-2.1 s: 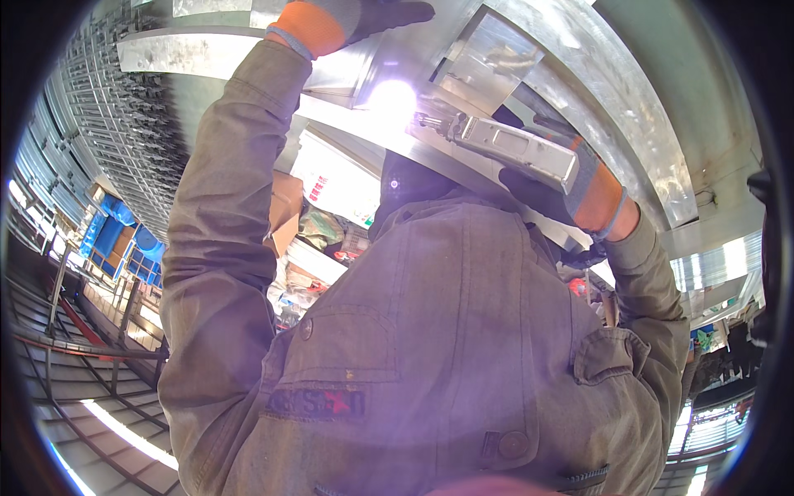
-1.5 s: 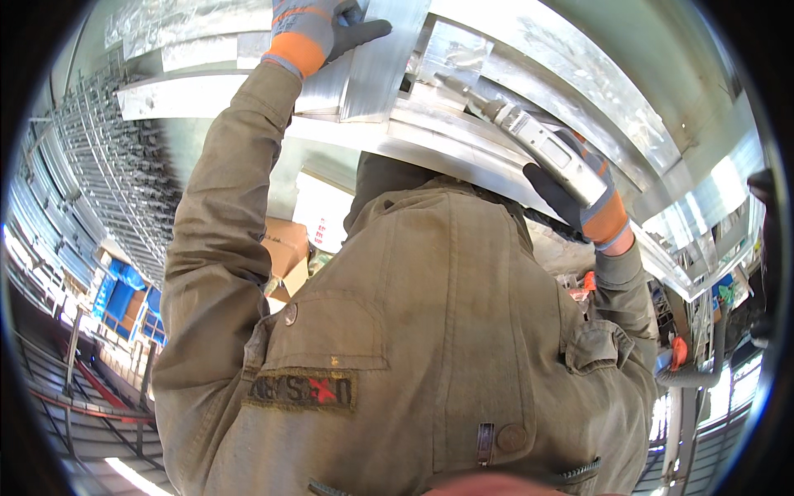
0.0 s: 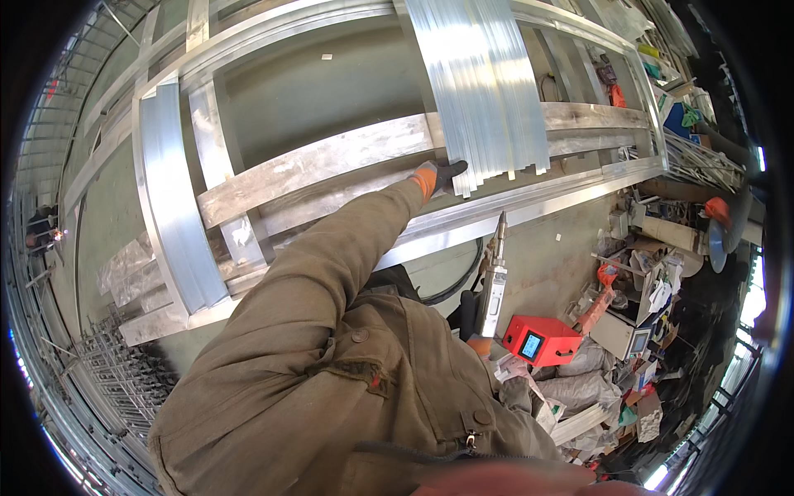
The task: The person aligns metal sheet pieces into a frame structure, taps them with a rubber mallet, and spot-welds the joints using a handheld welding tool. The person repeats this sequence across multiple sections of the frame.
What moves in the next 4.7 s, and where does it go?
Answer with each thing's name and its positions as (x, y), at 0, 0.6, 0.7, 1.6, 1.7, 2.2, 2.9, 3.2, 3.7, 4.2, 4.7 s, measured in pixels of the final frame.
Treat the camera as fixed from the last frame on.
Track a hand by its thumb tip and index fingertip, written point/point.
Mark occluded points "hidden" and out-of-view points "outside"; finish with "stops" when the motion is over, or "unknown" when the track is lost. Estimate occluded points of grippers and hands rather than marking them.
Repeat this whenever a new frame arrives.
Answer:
handheld laser welding gun: (494, 283) (462, 246) (448, 237) (397, 224) (395, 225) (394, 224) (392, 225) (393, 222) (394, 224) (393, 226) (402, 207)
ribbed aluminum slat: (439, 87) (350, 70) (318, 79) (145, 208) (141, 211) (173, 180) (204, 183) (206, 182) (208, 179) (210, 195) (208, 207)
left hand: (466, 163)/(454, 172) (364, 174)/(326, 161) (326, 187)/(288, 175) (157, 287)/(191, 266) (152, 287)/(186, 267) (207, 278)/(187, 264) (226, 262)/(219, 260) (229, 260)/(223, 258) (241, 258)/(234, 255) (231, 263)/(227, 260) (220, 267)/(216, 264)
right hand: (464, 296)/(469, 301) (440, 271)/(447, 268) (428, 264)/(437, 262) (374, 242)/(399, 230) (372, 240)/(396, 230) (375, 235)/(396, 227) (372, 238)/(393, 231) (373, 236)/(393, 230) (373, 237)/(393, 230) (369, 238)/(395, 230) (387, 232)/(399, 220)

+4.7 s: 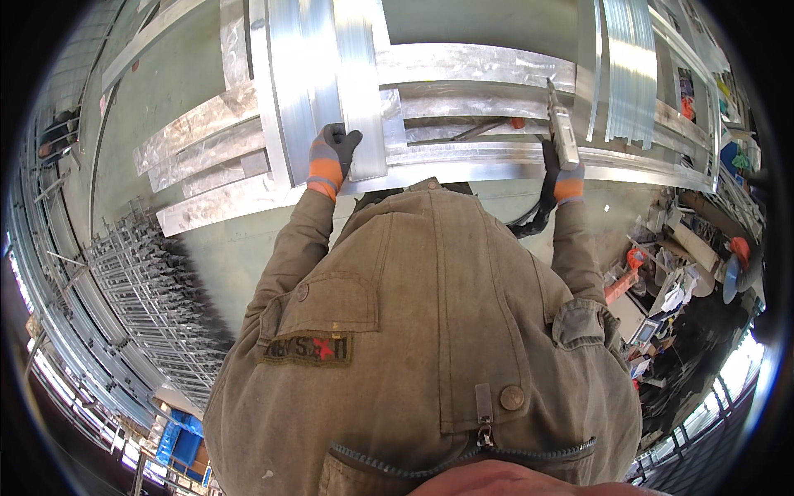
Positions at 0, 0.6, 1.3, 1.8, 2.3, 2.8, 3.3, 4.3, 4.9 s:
handheld laser welding gun: (562, 131) (543, 72) (533, 74) stops
ribbed aluminum slat: (360, 64) (363, 45) (366, 46) (371, 76) (374, 84) (371, 60) (353, 39) (361, 44) (362, 46)
left hand: (359, 133)/(344, 131) (370, 132)/(358, 131) (374, 131)/(362, 133) (373, 131)/(357, 139) (375, 130)/(360, 140) (374, 128)/(367, 141) (393, 133)/(381, 127) (368, 129)/(359, 128) (369, 131)/(358, 129)
right hand: (545, 148)/(552, 142) (531, 82)/(550, 79) (527, 101)/(545, 87) (390, 159)/(398, 152) (391, 157)/(398, 154) (395, 154)/(400, 153) (376, 169)/(392, 161) (385, 146)/(390, 140) (384, 146)/(389, 143)

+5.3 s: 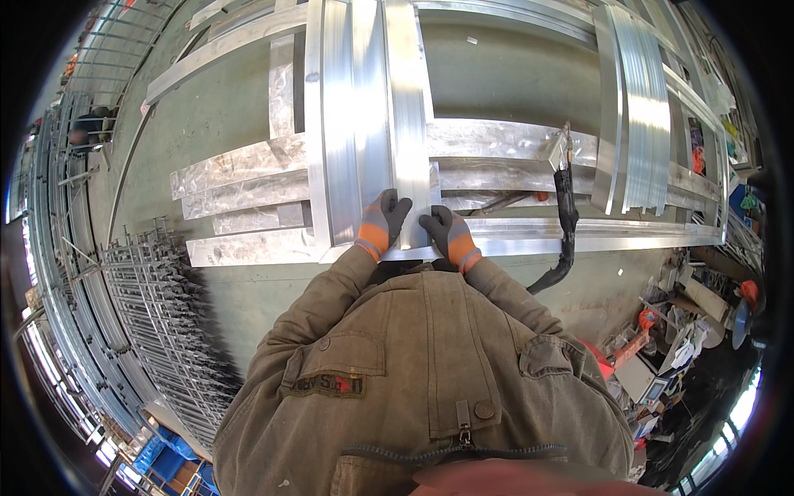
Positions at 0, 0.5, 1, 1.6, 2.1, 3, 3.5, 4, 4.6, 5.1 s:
ribbed aluminum slat: (408, 118) (410, 118) (408, 118) (407, 119) (408, 118) (408, 121) (413, 158) (415, 158) (419, 167) (419, 173)
orange rubber mallet: (522, 196) (522, 196) (522, 196) (522, 196) (522, 196) (522, 196) (522, 196) (522, 196) (505, 199) (502, 205)
left hand: (408, 201)/(397, 204) (411, 202)/(399, 205) (409, 201)/(398, 205) (409, 203)/(398, 206) (409, 202)/(396, 207) (410, 201)/(395, 195) (411, 207)/(392, 218) (414, 206)/(400, 214) (420, 208)/(403, 222) (419, 207)/(397, 218)
right hand: (422, 218)/(425, 214) (423, 220)/(426, 217) (422, 218)/(426, 214) (422, 220)/(426, 216) (422, 219)/(427, 215) (422, 217)/(429, 212) (420, 232)/(426, 225) (421, 231)/(426, 226) (507, 189)/(507, 191) (510, 205)/(512, 207)

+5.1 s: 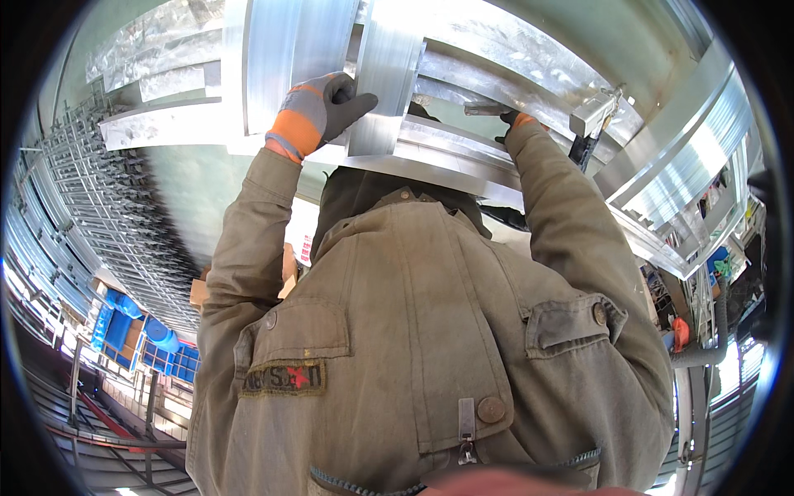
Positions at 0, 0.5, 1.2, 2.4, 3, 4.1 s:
ribbed aluminum slat: (392, 52) (392, 54) (399, 29) (403, 28) outside outside
orange rubber mallet: (491, 110) (482, 111) (489, 123) (498, 138) outside hidden
left hand: (375, 101)/(340, 106) (376, 100)/(348, 109) (380, 101)/(350, 108) (382, 89)/(360, 81) (389, 125)/(359, 100) (381, 121)/(353, 104)
right hand: (500, 115)/(502, 118) (491, 117)/(492, 120) (489, 122)/(491, 125) (512, 216)/(515, 192) (642, 46)/(647, 27) unknown

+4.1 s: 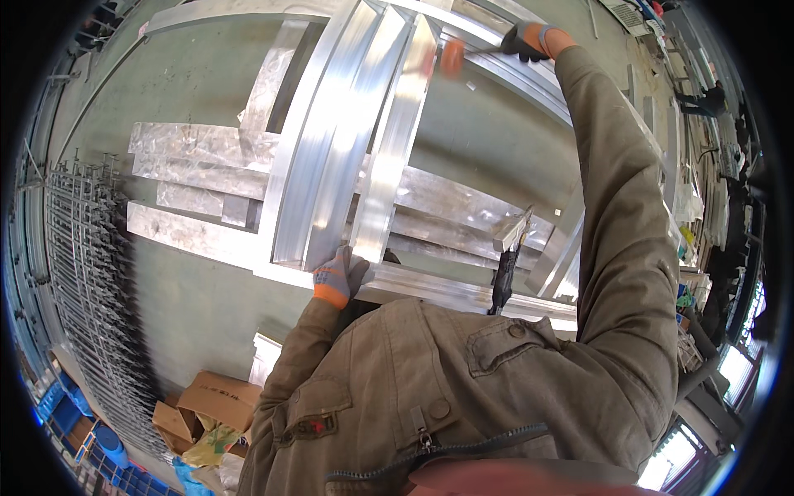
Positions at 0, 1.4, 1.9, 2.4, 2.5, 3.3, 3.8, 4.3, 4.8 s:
ribbed aluminum slat: (396, 139) (376, 195) (376, 197) (373, 200) (373, 200) (371, 199) (369, 206) (367, 209) (366, 216)
orange rubber mallet: (471, 55) (414, 258) (411, 263) (400, 283) (411, 267) (409, 268) (415, 260) (417, 266) (399, 270)
left hand: (366, 265)/(345, 252) (362, 224)/(342, 225) (370, 219)/(349, 224) (366, 229)/(345, 218) (365, 230)/(344, 220) (363, 228)/(342, 220) (363, 229)/(341, 231) stops
right hand: (502, 58)/(509, 59) (441, 311)/(440, 283) (435, 310)/(437, 285) (434, 323)/(430, 296) (437, 318)/(436, 292) (434, 320)/(433, 295) (433, 317)/(436, 291) (428, 314)/(428, 298) (413, 318)/(414, 298)

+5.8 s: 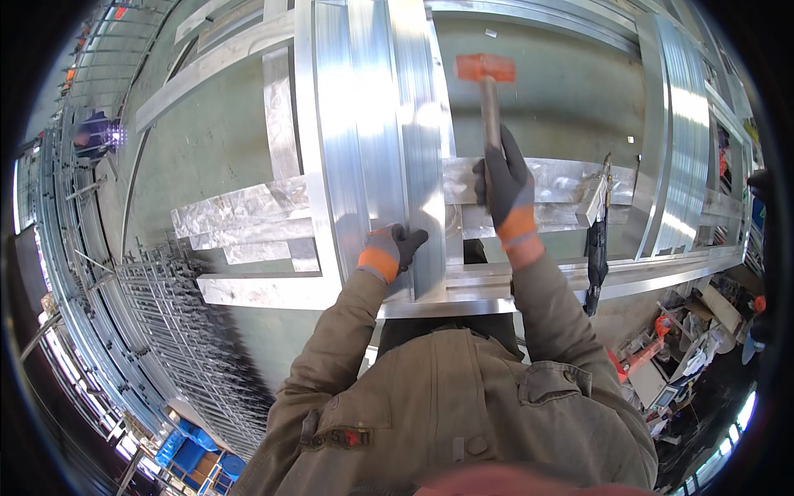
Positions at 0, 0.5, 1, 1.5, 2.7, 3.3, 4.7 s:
orange rubber mallet: (489, 91) (442, 7) (404, 14) outside (469, 30) (415, 14) (450, 13)
left hand: (426, 234)/(407, 250) (425, 232)/(406, 246) (427, 232)/(407, 246) (427, 231)/(409, 244) (428, 232)/(411, 246) (426, 231)/(409, 246) (434, 232)/(418, 236)
right hand: (494, 149)/(492, 129) (453, 55)/(465, 33) (424, 59)/(429, 36) (438, 49)/(449, 29) (455, 52)/(456, 45) (432, 59)/(443, 50) (502, 40)/(499, 22)

